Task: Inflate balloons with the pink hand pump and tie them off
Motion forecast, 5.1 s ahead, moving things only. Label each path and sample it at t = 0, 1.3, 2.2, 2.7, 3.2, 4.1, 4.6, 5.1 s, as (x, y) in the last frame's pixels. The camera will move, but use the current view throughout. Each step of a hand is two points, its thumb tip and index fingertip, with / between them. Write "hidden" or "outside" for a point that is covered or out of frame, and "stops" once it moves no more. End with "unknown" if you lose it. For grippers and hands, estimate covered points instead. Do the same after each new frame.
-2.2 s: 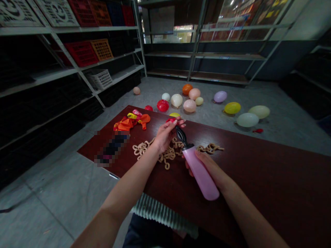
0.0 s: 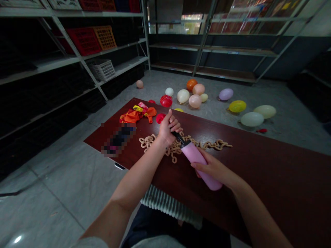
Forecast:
pink hand pump: (198, 161) (209, 142) (198, 145) (197, 142) (214, 142) (198, 144) (204, 141) (211, 144)
red balloon: (161, 118) (136, 118) (152, 122) (145, 119) (135, 117) (152, 120) (137, 118) (132, 115)
left hand: (171, 109)/(169, 123) (148, 108)/(153, 119) (170, 118)/(172, 128) (162, 113)/(164, 124) (152, 109)/(152, 121) (171, 115)/(172, 129) (156, 112)/(155, 121) (149, 105)/(152, 120)
right hand: (189, 163)/(187, 149) (215, 148)/(221, 135) (201, 151)/(206, 142) (202, 148)/(208, 139) (218, 149)/(226, 141) (201, 150)/(208, 144) (211, 148)/(217, 138) (212, 152)/(219, 143)

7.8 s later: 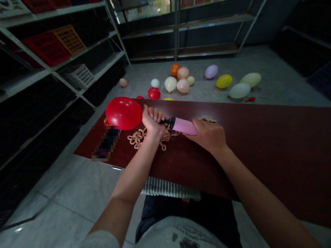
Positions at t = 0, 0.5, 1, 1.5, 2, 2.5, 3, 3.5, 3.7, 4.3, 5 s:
pink hand pump: (182, 125) (193, 124) (194, 124) (187, 128) (186, 125) (196, 123) (194, 127) (187, 128) (184, 126) (195, 124) (195, 126)
red balloon: (124, 114) (111, 118) (106, 114) (127, 112) (116, 115) (101, 119) (113, 115) (130, 111) (125, 112) (110, 119) (118, 108)
left hand: (146, 104)/(150, 118) (134, 107)/(135, 116) (127, 100)/(135, 117) (151, 103)/(156, 121) (141, 106)/(143, 117) (128, 105)/(132, 117) (137, 102)/(143, 118) (153, 105)/(156, 120) (149, 105)/(153, 119) (135, 107)/(137, 117) (144, 100)/(148, 117)
right hand: (185, 132)/(194, 125) (202, 128)/(207, 119) (195, 132)/(203, 122) (188, 135)/(195, 126) (192, 130)/(199, 121) (205, 128)/(211, 119) (198, 134)/(202, 123) (189, 134)/(195, 126) (188, 132)/(196, 125) (205, 128)/(210, 118) (199, 133)/(203, 123)

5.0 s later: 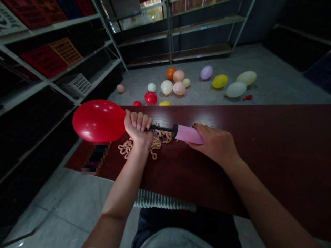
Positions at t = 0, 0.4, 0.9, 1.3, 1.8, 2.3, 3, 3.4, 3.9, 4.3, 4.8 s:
pink hand pump: (184, 133) (178, 135) (176, 132) (184, 130) (185, 133) (178, 138) (176, 132) (186, 130) (182, 135) (177, 136) (179, 132)
red balloon: (100, 121) (114, 120) (103, 125) (94, 130) (72, 135) (108, 127) (95, 126) (89, 134) (90, 127) (107, 123) (97, 127)
left hand: (129, 109)/(134, 127) (141, 111)/(144, 129) (132, 113)/(135, 127) (120, 115)/(123, 127) (106, 113)/(117, 130) (137, 113)/(146, 133) (127, 114)/(130, 127) (118, 116)/(122, 128) (126, 113)/(134, 130) (140, 112)/(146, 130) (129, 113)/(132, 126)
right hand: (190, 140)/(194, 128) (182, 142)/(187, 131) (183, 138)/(189, 127) (195, 134)/(199, 125) (192, 139)/(195, 126) (182, 143)/(186, 131) (182, 137)/(188, 126) (198, 133)/(204, 123) (186, 141)/(190, 130) (181, 143)/(186, 131) (184, 137)/(190, 126)

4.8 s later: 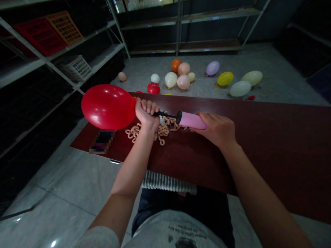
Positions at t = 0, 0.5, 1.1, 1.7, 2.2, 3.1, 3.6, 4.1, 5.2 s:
pink hand pump: (188, 120) (195, 119) (189, 123) (185, 121) (185, 122) (188, 123) (187, 123) (192, 122) (188, 123)
red balloon: (109, 107) (100, 112) (114, 105) (121, 107) (112, 107) (118, 100) (118, 106) (102, 109) (112, 95)
left hand: (140, 97)/(144, 110) (130, 98)/(133, 110) (140, 93)/(152, 113) (144, 95)/(154, 112) (138, 96)/(148, 112) (142, 95)/(147, 112) (147, 97)/(154, 114) (132, 98)/(135, 111) (146, 94)/(153, 114)
right hand: (192, 126)/(199, 116) (203, 124)/(209, 115) (191, 130)/(196, 120) (187, 129)/(194, 120) (187, 128)/(195, 118) (192, 131)/(197, 119) (189, 130)/(194, 120) (199, 126)/(204, 117) (187, 131)/(195, 121)

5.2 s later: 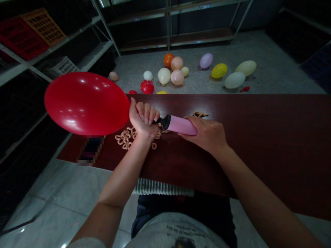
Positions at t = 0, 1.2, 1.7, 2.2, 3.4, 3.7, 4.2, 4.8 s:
pink hand pump: (178, 125) (187, 120) (177, 125) (179, 121) (180, 123) (179, 123) (178, 121) (193, 119)
red balloon: (87, 103) (68, 115) (97, 103) (86, 111) (96, 108) (102, 109) (89, 110) (69, 122)
left hand: (130, 97)/(140, 119) (107, 97)/(116, 115) (134, 98)/(141, 117) (122, 98)/(132, 114) (132, 99)/(140, 118) (132, 99)/(142, 115) (125, 100)/(135, 114) (103, 100)/(117, 115)
right hand: (180, 132)/(187, 120) (192, 126)/(199, 116) (180, 132)/(186, 120) (183, 127)/(191, 116) (184, 130)/(191, 118) (183, 129)/(190, 119) (185, 126)/(191, 115) (202, 123)/(209, 112)

